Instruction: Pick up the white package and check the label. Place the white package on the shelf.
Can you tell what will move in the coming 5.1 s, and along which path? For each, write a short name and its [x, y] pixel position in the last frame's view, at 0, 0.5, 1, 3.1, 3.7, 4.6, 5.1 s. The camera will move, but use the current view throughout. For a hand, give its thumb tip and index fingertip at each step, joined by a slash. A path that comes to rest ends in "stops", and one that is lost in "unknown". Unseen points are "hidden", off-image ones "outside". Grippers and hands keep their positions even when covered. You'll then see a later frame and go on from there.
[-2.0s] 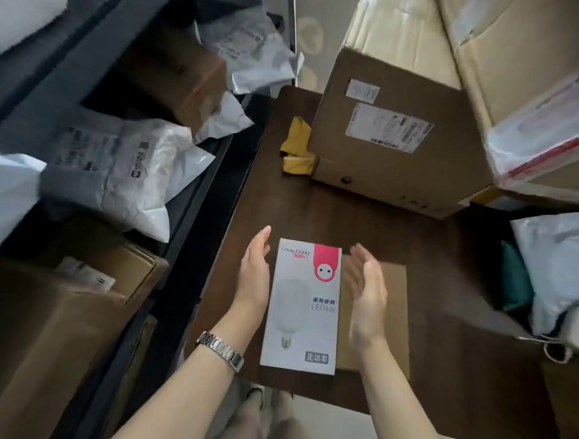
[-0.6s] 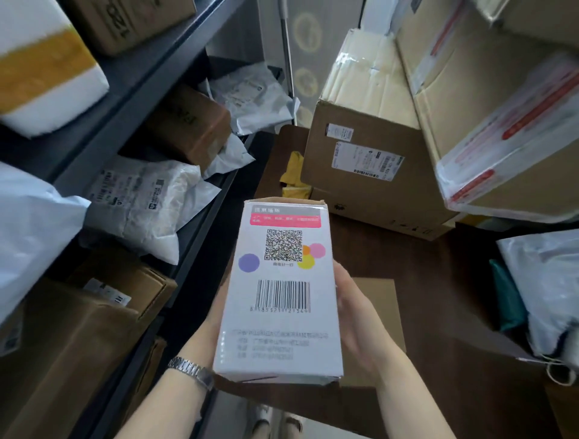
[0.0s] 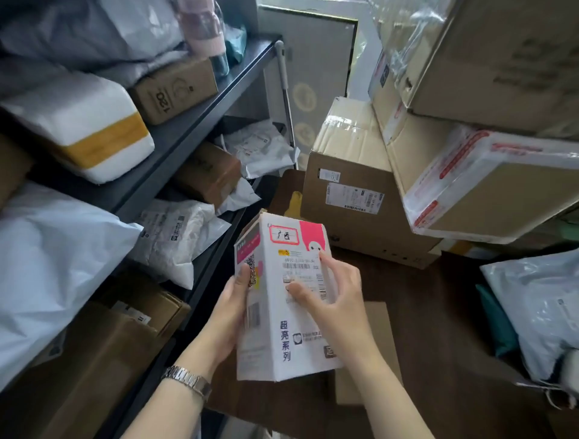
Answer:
white LED bulb box: [285, 297] [300, 307] [292, 297] hidden hidden hidden hidden
left hand: [254, 263]/[273, 264] [256, 264]/[276, 270] [268, 258]/[284, 252] unknown
right hand: [287, 284]/[315, 250] [340, 292]/[303, 262] [327, 277]/[328, 256] unknown

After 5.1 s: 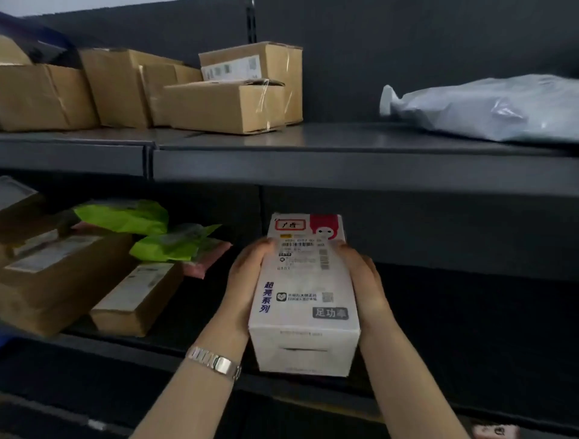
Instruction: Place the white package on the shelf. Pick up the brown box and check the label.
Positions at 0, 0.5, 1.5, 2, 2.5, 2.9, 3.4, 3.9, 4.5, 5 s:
white LED bulb box: [305, 291] [305, 274] [306, 279] [306, 279] [306, 279] hidden hidden hidden hidden hidden
left hand: [275, 245]/[281, 244] [293, 233]/[300, 241] [181, 251]/[201, 222] unknown
right hand: [327, 251]/[332, 252] [330, 236]/[342, 246] [390, 271]/[376, 244] unknown

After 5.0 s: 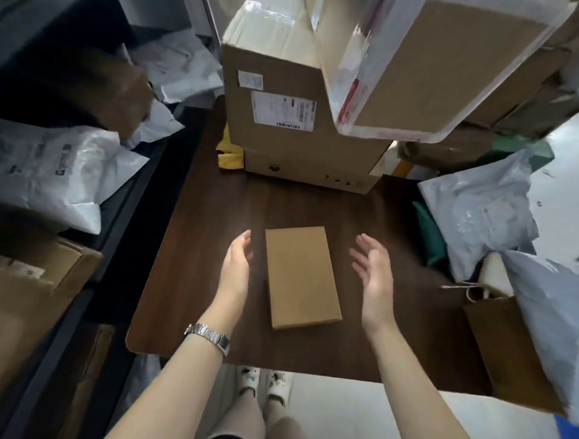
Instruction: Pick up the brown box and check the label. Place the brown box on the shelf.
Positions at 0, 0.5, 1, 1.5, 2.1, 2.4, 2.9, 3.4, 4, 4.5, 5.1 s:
small brown cardboard box: [302, 276] [302, 275] [293, 194] [189, 213] [171, 192] [172, 173] [172, 115] [20, 159] hidden hidden hidden
left hand: [239, 239]/[250, 228] [269, 251]/[276, 256] [223, 151]/[239, 120] [165, 164]/[148, 108] [89, 146]/[119, 116] [140, 144]/[155, 113] [58, 55]/[72, 7] unknown
right hand: [373, 249]/[360, 234] [331, 254]/[333, 246] [355, 180]/[373, 158] [265, 170]/[272, 131] [226, 158]/[241, 151] [241, 134]/[250, 105] [241, 92]/[272, 54] [230, 72]/outside unknown

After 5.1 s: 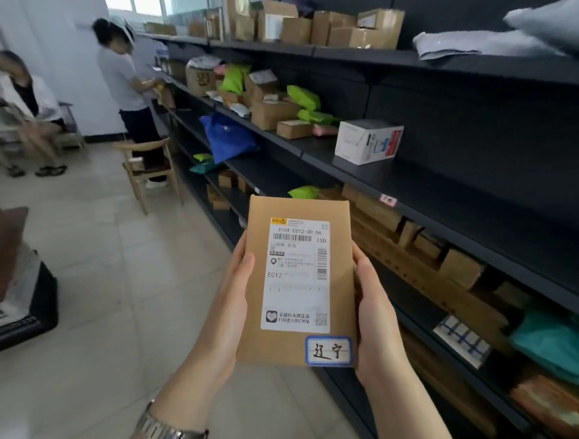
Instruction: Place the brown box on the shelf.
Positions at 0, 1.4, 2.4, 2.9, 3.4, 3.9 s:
small brown cardboard box: [298, 281] [181, 121] [203, 118] [220, 140] [223, 151] [247, 155]
left hand: [249, 248]/[259, 231] [163, 108]/[162, 102] [204, 110]/[210, 115] [222, 136]/[223, 136] [225, 143]/[230, 149] [246, 147]/[248, 148]
right hand: [359, 255]/[348, 239] [197, 120]/[198, 112] [206, 114]/[218, 119] [223, 139]/[230, 140] [225, 150]/[233, 153] [252, 156]/[262, 158]

